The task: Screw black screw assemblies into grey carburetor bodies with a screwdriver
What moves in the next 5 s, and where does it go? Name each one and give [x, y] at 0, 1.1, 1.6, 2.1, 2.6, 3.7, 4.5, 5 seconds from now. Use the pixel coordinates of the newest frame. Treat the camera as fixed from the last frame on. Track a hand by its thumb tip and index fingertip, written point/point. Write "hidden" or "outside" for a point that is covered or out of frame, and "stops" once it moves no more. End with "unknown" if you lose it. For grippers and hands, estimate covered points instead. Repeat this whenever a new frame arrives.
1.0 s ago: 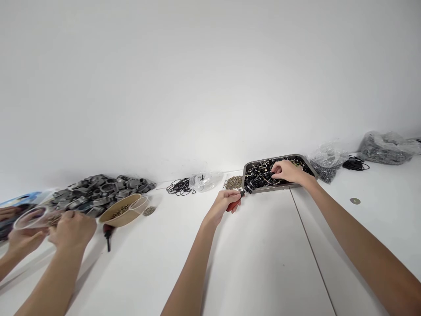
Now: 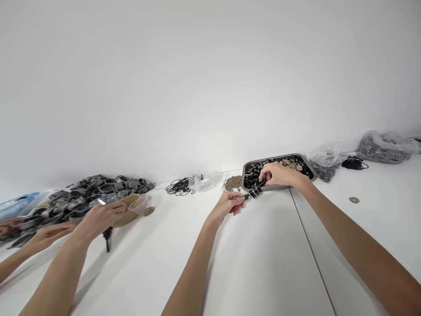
bunch of black screw assemblies: [257, 190] [250, 186] [251, 186] [258, 187] [256, 187] [241, 172] [247, 180] [238, 173]
left hand: [248, 198]/[244, 206] [245, 194]/[240, 204] [244, 194]/[241, 203] [249, 198]/[243, 206] [247, 197]/[244, 205] [246, 190]/[240, 194] [256, 196]/[248, 201] [248, 188]/[247, 194]
right hand: [268, 184]/[260, 183] [282, 170]/[281, 168] [270, 173]/[268, 170] [269, 182]/[260, 171] [267, 174]/[261, 167] [285, 170]/[278, 166] [297, 202]/[290, 208] [298, 208]/[292, 214]

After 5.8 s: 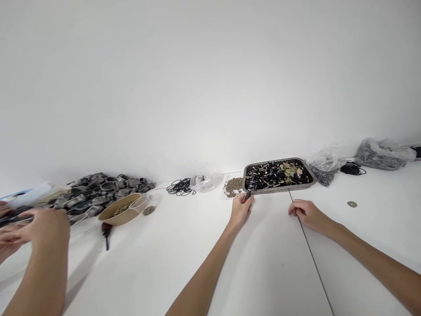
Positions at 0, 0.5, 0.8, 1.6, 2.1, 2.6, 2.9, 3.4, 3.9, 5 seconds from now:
red-handled screwdriver: [247, 197] [246, 196] [244, 197] [245, 197] [245, 197] [253, 202] [251, 202] [262, 213] [261, 214] [258, 211]
bunch of black screw assemblies: [251, 181] [248, 180] [244, 177] [249, 180] [250, 180] [267, 191] [262, 188] [282, 208] [284, 210] [277, 203]
left hand: [257, 195]/[249, 202] [254, 193]/[251, 199] [252, 191]/[249, 198] [255, 193]/[250, 200] [254, 194]/[248, 201] [263, 203]/[255, 211] [260, 201]/[253, 207] [270, 216]/[269, 221] [269, 219]/[268, 222] [265, 213]/[264, 217]
right hand: [298, 210]/[291, 217] [298, 211]/[291, 216] [298, 210]/[291, 216] [298, 211]/[291, 216] [298, 211]/[291, 216] [298, 210]/[291, 217] [298, 211]/[291, 217] [285, 216]/[283, 192] [282, 214]/[284, 213] unknown

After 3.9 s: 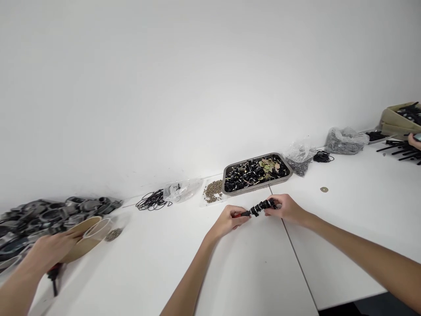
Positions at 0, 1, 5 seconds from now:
bunch of black screw assemblies: [264, 206] [257, 200] [255, 201]
left hand: [250, 218]/[251, 220] [246, 213]/[246, 217] [244, 209]/[242, 218]

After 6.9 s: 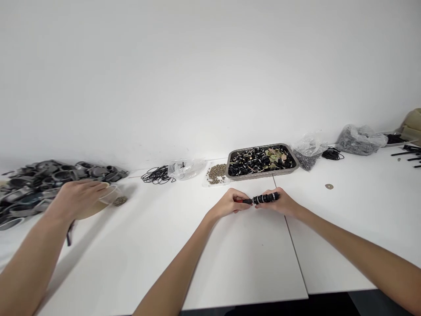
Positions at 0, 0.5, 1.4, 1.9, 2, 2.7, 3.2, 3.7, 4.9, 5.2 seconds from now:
red-handled screwdriver: [244, 201] [243, 200] [219, 186] [219, 189] [218, 190] [220, 190] [220, 190] [228, 190] [247, 204] [244, 202]
bunch of black screw assemblies: [266, 198] [264, 196] [220, 169] [215, 175] [214, 175] [216, 174] [216, 175] [242, 180] [264, 205] [268, 202]
left hand: [249, 206]/[252, 208] [249, 205]/[249, 206] [235, 181]/[223, 189] [230, 179]/[222, 195] [231, 180]/[222, 196] [232, 180]/[223, 196] [233, 181]/[223, 196] [242, 190]/[233, 196] [253, 208]/[249, 211] [249, 206]/[243, 209]
right hand: [256, 207]/[258, 206] [258, 208]/[254, 192] [266, 191]/[262, 188] [267, 192]/[263, 190] [266, 193]/[262, 191] [266, 194]/[263, 193] [265, 194]/[263, 193] [265, 192]/[264, 177] [259, 208]/[248, 206] [263, 202]/[254, 201]

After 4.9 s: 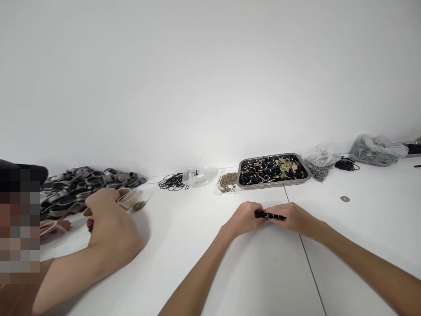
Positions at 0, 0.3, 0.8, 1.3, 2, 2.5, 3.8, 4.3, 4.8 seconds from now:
red-handled screwdriver: [259, 213] [255, 211] [245, 204] [245, 200] stops
bunch of black screw assemblies: [275, 216] [280, 213] [283, 205] [279, 207] [289, 205] stops
small flat metal piece: hidden hidden hidden hidden hidden hidden [305, 164] [285, 175] [263, 195]
left hand: [264, 218]/[261, 221] [260, 215]/[255, 219] [247, 207]/[241, 210] [246, 201]/[245, 202] stops
right hand: [270, 219]/[260, 215] [275, 212]/[265, 211] [277, 207]/[271, 204] [274, 209]/[266, 204] [302, 176]/[297, 175] [300, 154]/[296, 153] [308, 164]/[303, 163] [287, 170]/[285, 172] [264, 192]/[264, 196]

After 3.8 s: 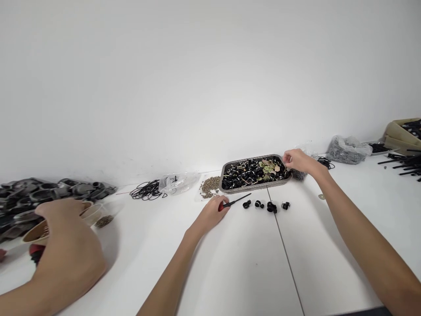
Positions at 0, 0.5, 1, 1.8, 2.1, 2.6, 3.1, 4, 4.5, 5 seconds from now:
red-handled screwdriver: [230, 204] [229, 204] [227, 205] [226, 206] [216, 211] stops
single black screw assembly: [247, 205] [247, 205] [247, 205] [247, 205] [244, 207] [234, 202] [240, 200] [245, 210] stops
small flat metal piece: [286, 165] [266, 177] [245, 199] [244, 200] [241, 202] [237, 205] [243, 207] [247, 219] stops
left hand: [227, 206]/[228, 205] [227, 206]/[228, 204] [228, 206]/[229, 205] [230, 207]/[231, 201] [245, 210]/[242, 203] [240, 206]/[237, 206] [242, 203]/[240, 200] [248, 209]/[243, 213] stops
right hand: [289, 165]/[284, 165] [268, 172]/[266, 174] [246, 196]/[245, 200] [243, 197]/[239, 203] [241, 199]/[239, 205] [236, 202]/[234, 208] [258, 168]/[255, 169] [264, 174]/[262, 178] [261, 179]/[255, 183] [259, 177]/[260, 180]

